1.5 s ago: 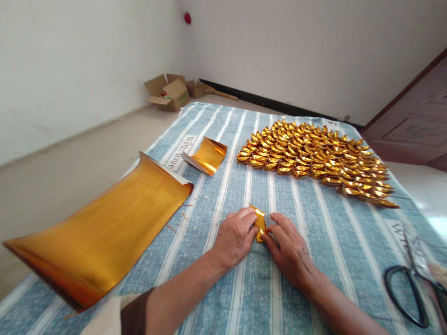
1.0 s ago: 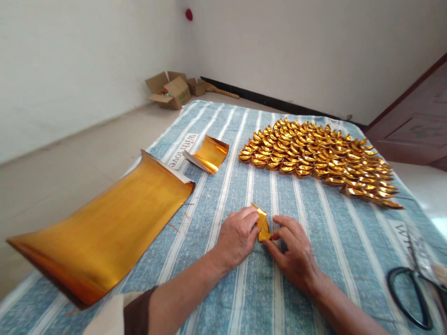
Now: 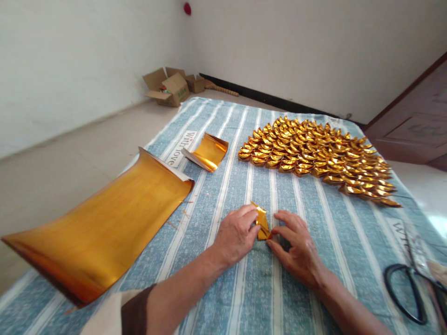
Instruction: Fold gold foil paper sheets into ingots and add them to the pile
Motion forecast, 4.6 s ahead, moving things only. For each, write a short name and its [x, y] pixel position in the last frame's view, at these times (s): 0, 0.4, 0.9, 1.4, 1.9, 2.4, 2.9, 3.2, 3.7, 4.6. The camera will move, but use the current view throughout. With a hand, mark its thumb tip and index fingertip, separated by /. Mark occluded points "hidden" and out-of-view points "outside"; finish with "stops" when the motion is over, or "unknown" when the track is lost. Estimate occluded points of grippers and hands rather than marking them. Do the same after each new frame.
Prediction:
partly folded gold foil ingot: [263, 223] [264, 230] [263, 230] [262, 229] [270, 227] [272, 230] [272, 230] [272, 230] [271, 228] [257, 221]
left hand: [258, 227]/[262, 222] [263, 222]/[264, 223] [259, 230]/[263, 223] [261, 234]/[264, 223] [262, 229]/[268, 214] [258, 231]/[263, 232] [258, 231]/[263, 235] [258, 232]/[262, 235] [256, 234]/[260, 237] [251, 227]/[251, 228]
right hand: [272, 237]/[271, 236] [273, 240]/[271, 241] [273, 243]/[267, 242] [273, 242]/[266, 244] [282, 238]/[278, 234] [281, 232]/[282, 234] [282, 230]/[282, 231] [281, 232]/[282, 231] [277, 233]/[275, 227] [259, 219]/[259, 218]

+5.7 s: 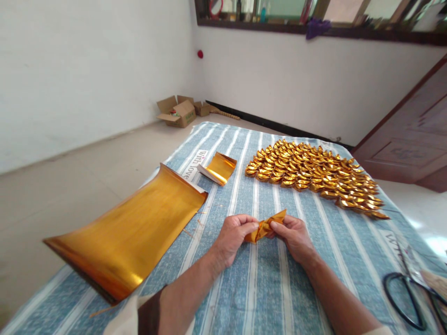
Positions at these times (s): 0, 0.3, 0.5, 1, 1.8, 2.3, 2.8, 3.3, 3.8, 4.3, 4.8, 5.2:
left hand: [261, 226]/[261, 229] [261, 225]/[261, 228] [261, 225]/[261, 228] [261, 225]/[260, 228] [261, 225]/[260, 229] [261, 226]/[261, 229] [264, 229]/[262, 229] [262, 225]/[259, 228] [263, 225]/[260, 228] [263, 226]/[260, 231] [265, 228]/[264, 230] [265, 232]/[265, 219]
right hand: [271, 224]/[268, 226] [270, 224]/[268, 226] [270, 224]/[268, 226] [270, 225]/[268, 227] [270, 226]/[268, 226] [270, 226]/[268, 227] [270, 225]/[268, 226] [269, 226]/[266, 223] [270, 222]/[266, 225] [272, 219]/[267, 224] [271, 218]/[267, 215] [272, 218]/[269, 217]

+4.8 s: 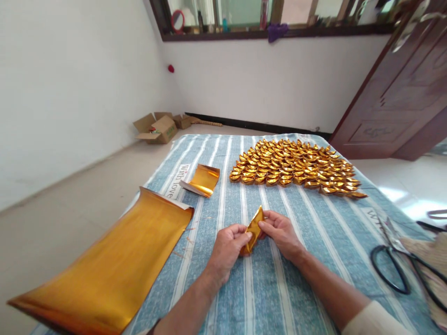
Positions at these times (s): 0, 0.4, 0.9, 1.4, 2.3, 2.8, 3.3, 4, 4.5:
partly folded gold foil ingot: [254, 230] [255, 231] [255, 229] [253, 240] [269, 246] stops
left hand: [254, 233]/[254, 235] [255, 237]/[255, 224] [249, 236]/[252, 234] [249, 230]/[244, 233] [252, 248]/[252, 223] [257, 246]/[265, 241] [260, 246]/[266, 250] [261, 242]/[263, 246] [262, 241]/[262, 244]
right hand: [258, 222]/[255, 219] [259, 222]/[257, 221] [260, 227]/[260, 230] [257, 237]/[261, 231] [272, 235]/[265, 240] [270, 248]/[272, 254] [270, 259]/[276, 259] [273, 253]/[274, 264] [274, 250]/[276, 262]

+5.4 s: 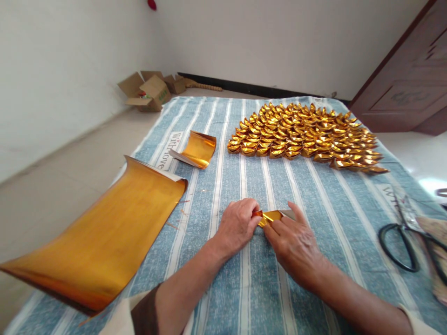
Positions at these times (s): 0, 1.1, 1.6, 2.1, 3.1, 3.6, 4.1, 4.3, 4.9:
left hand: [257, 216]/[257, 218] [258, 217]/[256, 218] [259, 217]/[256, 218] [258, 216]/[256, 217] [259, 215]/[255, 217] [259, 216]/[255, 218] [261, 215]/[257, 213] [262, 215]/[257, 215] [265, 220]/[259, 220]

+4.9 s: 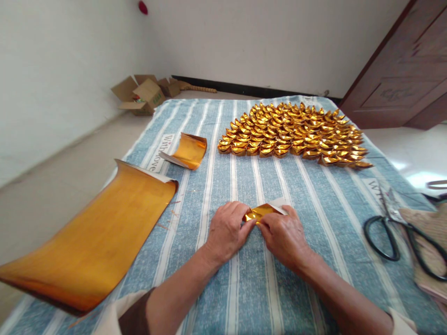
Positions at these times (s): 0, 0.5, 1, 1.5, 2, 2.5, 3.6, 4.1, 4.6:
left hand: [255, 218]/[249, 218] [253, 220]/[248, 218] [253, 220]/[248, 218] [254, 220]/[248, 217] [255, 221]/[248, 217] [250, 222]/[246, 216] [230, 215]/[226, 216] [256, 240]/[262, 227] [256, 243]/[260, 226]
right hand: [261, 221]/[262, 232] [261, 221]/[264, 233] [267, 227]/[262, 232] [268, 233]/[259, 231] [269, 234]/[264, 236] [269, 235]/[262, 235] [270, 234]/[266, 241] [269, 234]/[264, 240] [274, 238]/[271, 246]

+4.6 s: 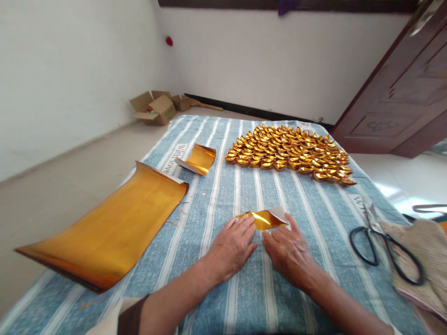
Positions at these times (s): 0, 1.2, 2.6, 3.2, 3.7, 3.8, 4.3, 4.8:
partly folded gold foil ingot: [263, 221] [256, 232] [249, 231] [247, 228] [247, 225] stops
left hand: [255, 244]/[260, 229] [251, 224]/[254, 219] [253, 225]/[255, 228] [250, 215]/[262, 201] [247, 244]/[248, 231] [246, 248]/[244, 239] [239, 228]/[237, 235] [239, 229]/[236, 234]
right hand: [272, 238]/[269, 247] [262, 243]/[257, 226] [256, 235]/[254, 229] [251, 235]/[254, 235] [252, 237]/[252, 241] [251, 237]/[253, 242] [255, 234]/[253, 241] [260, 242]/[251, 239]

